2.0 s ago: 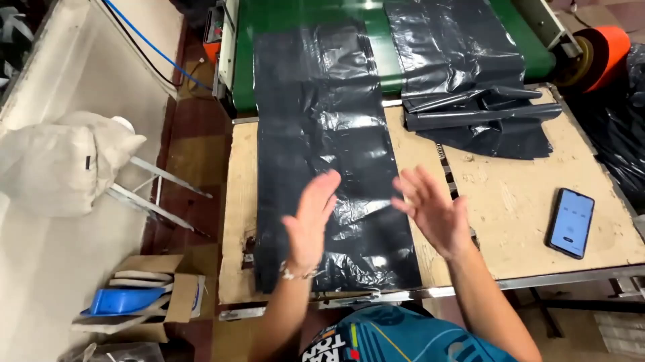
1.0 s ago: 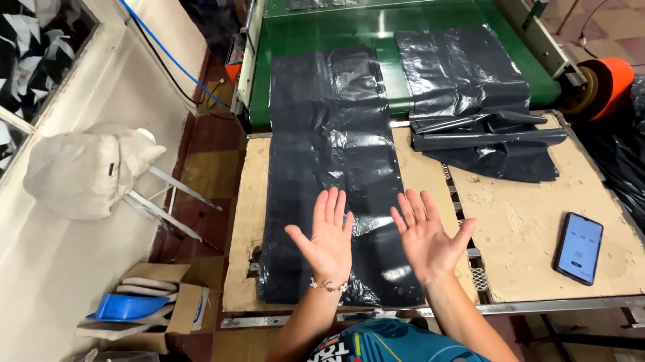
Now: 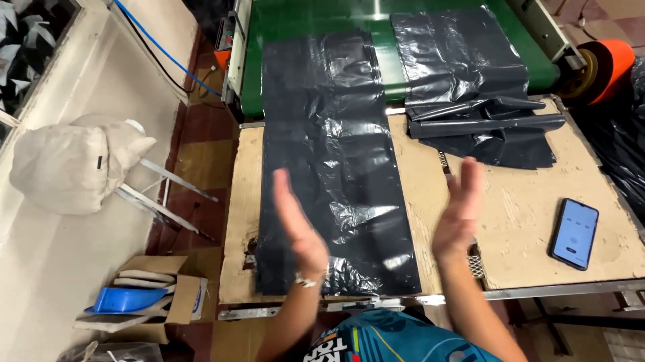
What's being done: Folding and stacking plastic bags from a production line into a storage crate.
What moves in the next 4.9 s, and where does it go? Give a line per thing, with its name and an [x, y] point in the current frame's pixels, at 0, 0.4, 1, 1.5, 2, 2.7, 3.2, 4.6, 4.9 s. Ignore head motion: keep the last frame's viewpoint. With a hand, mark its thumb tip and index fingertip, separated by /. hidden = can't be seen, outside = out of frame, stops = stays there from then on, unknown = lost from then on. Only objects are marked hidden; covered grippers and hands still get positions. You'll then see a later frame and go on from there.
black plastic bag bundle: [328, 161] [328, 161] [328, 158] [329, 159] [337, 176] [350, 171] [344, 172] [354, 193] [349, 218]
left hand: [293, 255]/[276, 177] [363, 266]/[356, 192] [272, 235]/[264, 238] [274, 222]/[260, 223] [272, 237]/[247, 216] [235, 151]/[267, 141] [290, 241]/[273, 240] [285, 162]/[321, 167] [259, 191]/[276, 196]
right hand: [479, 230]/[478, 166] [388, 255]/[378, 195] [399, 212]/[416, 209] [382, 224]/[392, 213] [432, 233]/[425, 216] [419, 131]/[412, 136] [412, 218]/[414, 214] [389, 158]/[387, 152] [408, 222]/[405, 218]

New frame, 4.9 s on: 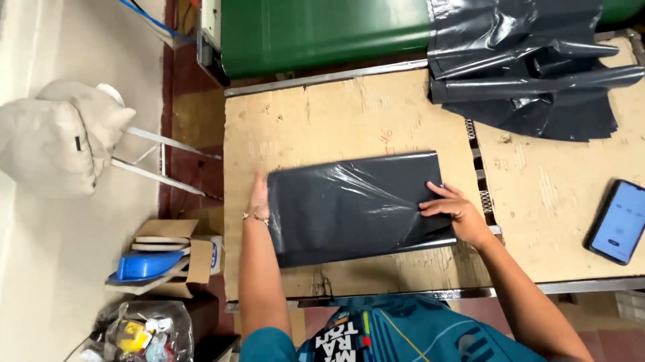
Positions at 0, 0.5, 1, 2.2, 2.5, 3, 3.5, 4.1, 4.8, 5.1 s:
black plastic bag bundle: [358, 208] [355, 205] [354, 204] [396, 215] [361, 210] [340, 216] stops
black plastic bag bundle: [519, 55] [519, 55] [519, 55] [519, 55] [519, 55] [519, 55] [519, 55] [519, 55] [519, 55] outside
smartphone with lit screen: [619, 221] [619, 221] [619, 221] [619, 221] [619, 221] [619, 221] [624, 223] [635, 214] outside outside
left hand: [257, 170]/[278, 172] [320, 178]/[295, 157] [318, 230]/[281, 205] [350, 208]/[345, 200] [328, 202]/[321, 199] [393, 203]/[383, 186] [480, 218]/[475, 200] [494, 210]/[484, 194] [476, 142]/[464, 129] [485, 164]/[471, 154]
right hand: [426, 219]/[422, 213] [381, 172]/[373, 161] [390, 183]/[410, 150] [427, 245]/[415, 244] [453, 264]/[437, 260] [631, 276]/[638, 261] [616, 263]/[626, 247] [619, 245]/outside [635, 111]/outside [603, 77]/[607, 74]

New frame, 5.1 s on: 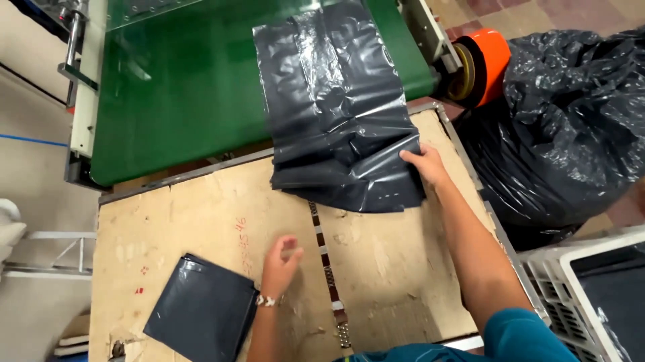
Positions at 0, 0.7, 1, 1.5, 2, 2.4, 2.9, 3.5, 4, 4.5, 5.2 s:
black plastic bag bundle: [338, 109] [342, 136] [342, 166] [337, 186] [321, 227] outside [335, 232] [335, 222] [332, 230] [336, 228] [343, 275]
left hand: [302, 249]/[295, 238] [356, 217]/[363, 207] [238, 234]/[268, 231] [294, 277]/[283, 271] [263, 310]/[247, 299] outside [258, 253]/[259, 250] [282, 302]/[278, 311] [333, 263]/[315, 235] [295, 227]/[304, 218] [269, 251]/[254, 243]
right hand: [397, 154]/[402, 150] [414, 170]/[407, 175] [418, 232]/[422, 230] [404, 248]/[420, 239] [382, 294]/[390, 278] outside [401, 219]/[412, 200] [424, 284]/[432, 267] [372, 184]/[397, 162] [359, 159]/[366, 146] [428, 282]/[414, 277]

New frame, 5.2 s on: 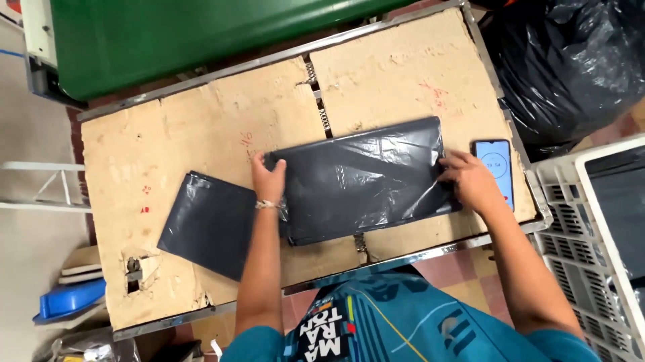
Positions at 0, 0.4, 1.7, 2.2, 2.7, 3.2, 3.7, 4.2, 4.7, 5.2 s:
black plastic bag bundle: [361, 181] [363, 181] [403, 188] [391, 189] [396, 187] [216, 212] [220, 220] [229, 244] [528, 260] outside
left hand: [285, 159]/[267, 151] [339, 192]/[317, 162] [365, 165]/[355, 153] [379, 144]/[380, 136] [395, 147]/[390, 141] [171, 206]/[157, 207] [182, 204]/[168, 200] [196, 226]/[191, 214] [508, 235]/[485, 173] outside
right hand: [452, 179]/[438, 176] [376, 162]/[387, 132] [439, 211]/[451, 201] [441, 199]/[439, 197] [417, 176]/[423, 147] [232, 202]/[223, 174] [225, 279]/[204, 249] [251, 249]/[253, 197] [566, 291]/[571, 281] outside

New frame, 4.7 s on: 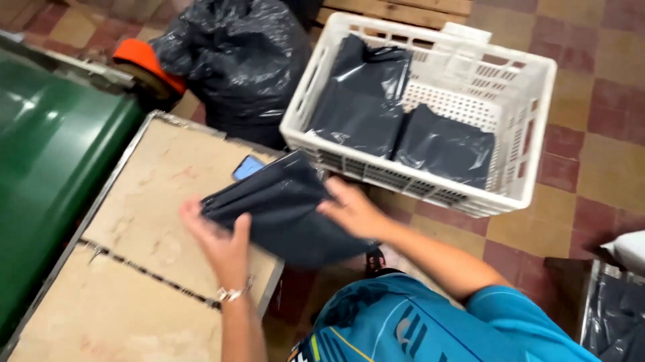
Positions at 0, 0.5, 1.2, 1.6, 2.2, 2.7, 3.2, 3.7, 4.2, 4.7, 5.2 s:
black plastic bag bundle: [287, 211] [465, 118] [387, 45] [374, 67] [367, 68] [371, 66] [371, 66] [371, 66] hidden hidden hidden
smartphone with lit screen: [249, 169] [249, 169] [249, 169] [249, 169] [249, 169] [249, 169] [249, 169] [262, 184] stops
left hand: [248, 217]/[184, 207] [410, 130]/[400, 125] [352, 55]/[343, 60] [337, 81]/[328, 82] [347, 74]/[356, 56] [369, 64]/[375, 51] [349, 192]/[347, 185] [303, 282]/[303, 275] outside outside outside
right hand: [317, 205]/[318, 196] [482, 96]/[470, 84] [404, 26]/[403, 11] [376, 43]/[368, 22] [364, 79]/[356, 50] [363, 83]/[360, 62] [309, 159]/[297, 142] [270, 198]/[271, 159] [239, 205]/[263, 169] [185, 296]/[183, 259] [185, 291]/[183, 261]

